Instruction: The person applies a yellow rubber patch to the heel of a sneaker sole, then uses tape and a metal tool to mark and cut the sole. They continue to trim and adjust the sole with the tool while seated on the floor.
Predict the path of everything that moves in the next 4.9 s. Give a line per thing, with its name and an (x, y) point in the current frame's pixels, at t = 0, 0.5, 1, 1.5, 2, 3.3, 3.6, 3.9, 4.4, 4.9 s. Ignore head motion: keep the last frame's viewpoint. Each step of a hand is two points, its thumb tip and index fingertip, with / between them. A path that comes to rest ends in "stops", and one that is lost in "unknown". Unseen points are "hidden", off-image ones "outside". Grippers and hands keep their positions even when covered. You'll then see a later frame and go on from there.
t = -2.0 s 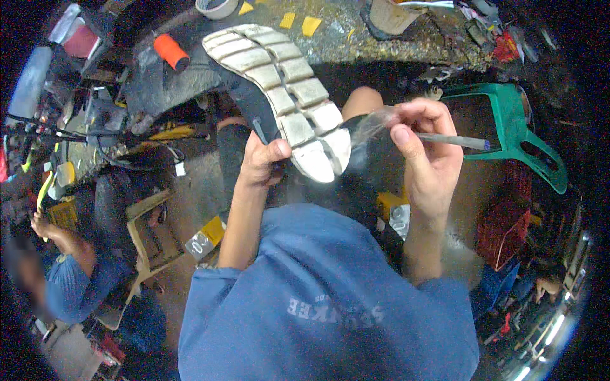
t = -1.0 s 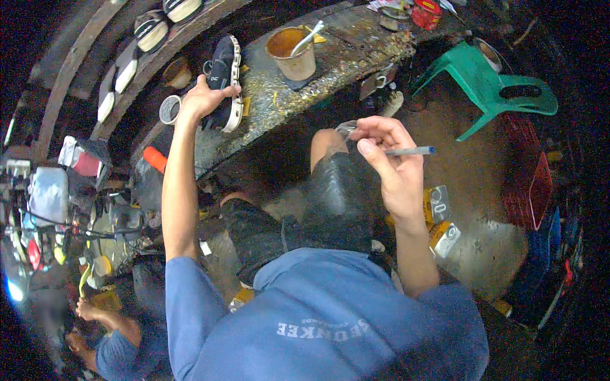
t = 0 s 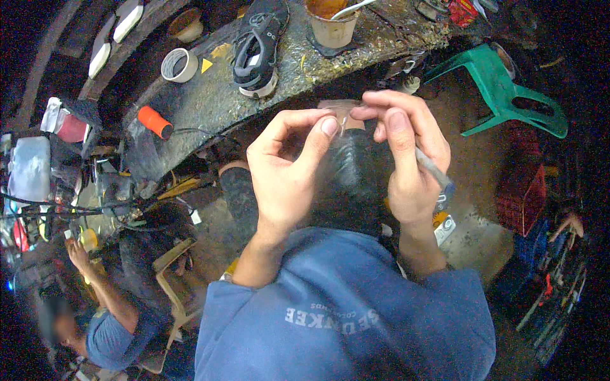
silver pen with blue end: (431, 168) (413, 147) (420, 147) (414, 149) (411, 155) (405, 134) (418, 137) (409, 136) (416, 133) (418, 148)
piece of clear tape: (339, 114) (332, 117) (340, 116) (338, 115) (336, 120) (335, 121) (365, 76) (364, 86) (373, 89) (379, 96)
left hand: (332, 124)/(328, 116) (318, 125)/(325, 116) (313, 127)/(308, 107) (325, 134)/(321, 132) (318, 129)/(306, 111) (279, 115)/(270, 87) (301, 123)/(313, 104) (326, 131)/(333, 113) (332, 131)/(324, 101) (334, 127)/(331, 123)
right hand: (387, 109)/(380, 91) (341, 118)/(340, 111) (352, 113)/(352, 109) (339, 120)/(348, 117) (337, 124)/(348, 122) (356, 120)/(341, 119) (353, 118)/(373, 79) (347, 122)/(371, 86) (358, 119)/(380, 90) (359, 133)/(385, 102)

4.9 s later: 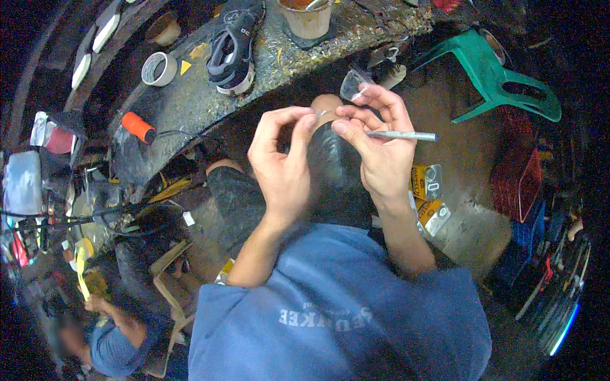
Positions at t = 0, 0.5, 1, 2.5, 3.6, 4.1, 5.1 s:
silver pen with blue end: (400, 135) (395, 128) (409, 128) (445, 137) (401, 114) stops
piece of clear tape: (356, 84) (347, 93) (372, 82) (412, 89) (322, 91) (324, 97) (327, 113)
left hand: (310, 119)/(307, 116) (333, 154)/(334, 139) (320, 116)/(323, 118) (401, 76)/(394, 78) (307, 95)/(313, 87) (316, 101)/(316, 92) (327, 116)/(324, 109)
right hand: (336, 123)/(363, 89) (340, 145)/(353, 98) (351, 130)/(377, 86) (436, 108)/(414, 93) (340, 101)/(335, 95) (338, 95)/(342, 93) (345, 102)/(347, 85)

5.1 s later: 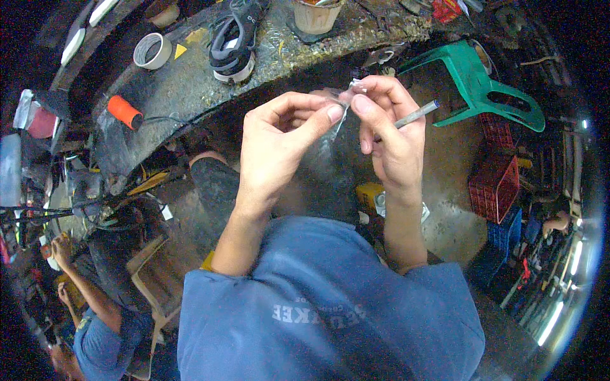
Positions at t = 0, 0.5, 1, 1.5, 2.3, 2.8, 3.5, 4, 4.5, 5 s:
silver pen with blue end: (412, 116) (413, 121) (413, 122) (416, 129) (419, 129) (391, 38) (380, 32) (404, 15) (375, 4) (375, 6)
piece of clear tape: (335, 110) (335, 115) (335, 116) (336, 115) (341, 121) (312, 147) (294, 146) (297, 140) (279, 151) (266, 149)
left hand: (335, 112)/(331, 105) (341, 121)/(333, 112) (339, 120)/(332, 113) (341, 123)/(332, 114) (341, 129)/(334, 120) (303, 148)/(305, 140) (290, 144)/(292, 136) (263, 127)/(292, 128) (252, 143)/(278, 141) (249, 146)/(263, 141)
right hand: (356, 100)/(357, 84) (354, 104)/(363, 93) (355, 101)/(362, 92) (357, 101)/(365, 93) (374, 96)/(376, 84) (368, 37)/(371, 36) (361, 34)/(371, 27) (402, 16)/(397, 22) outside (228, 76)/(242, 37)

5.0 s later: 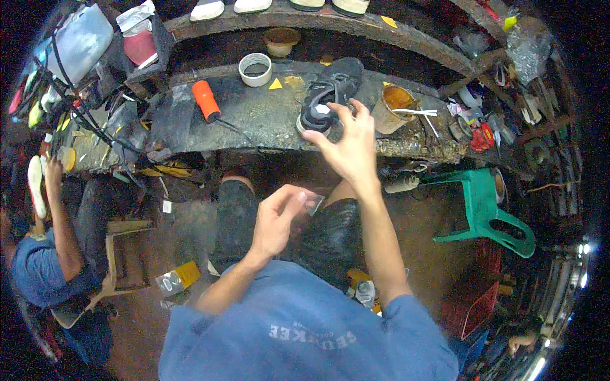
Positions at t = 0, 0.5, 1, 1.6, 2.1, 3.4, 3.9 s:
black sneaker with white sole: (330, 95) (385, 96) (450, 35) (448, 39) (448, 39) hidden hidden
piece of clear tape: (313, 202) (284, 196) (282, 203) (284, 201) (264, 203) (313, 192) (324, 204)
yellow rubber patch: hidden (323, 116) (323, 116) (323, 116) (323, 116) (329, 193) (328, 201)
left hand: (303, 193)/(311, 195) (271, 187)/(283, 188) (269, 194)/(282, 195) (267, 191)/(279, 194) (244, 192)/(259, 194) (305, 193)/(306, 179) (323, 218)/(319, 195)
right hand: (310, 132)/(335, 108) (417, 126)/(425, 95) (451, 32)/(458, 32) (397, 29)/(400, 29) (387, 28)/(394, 32) (339, 187)/(336, 183) (337, 195)/(330, 187)

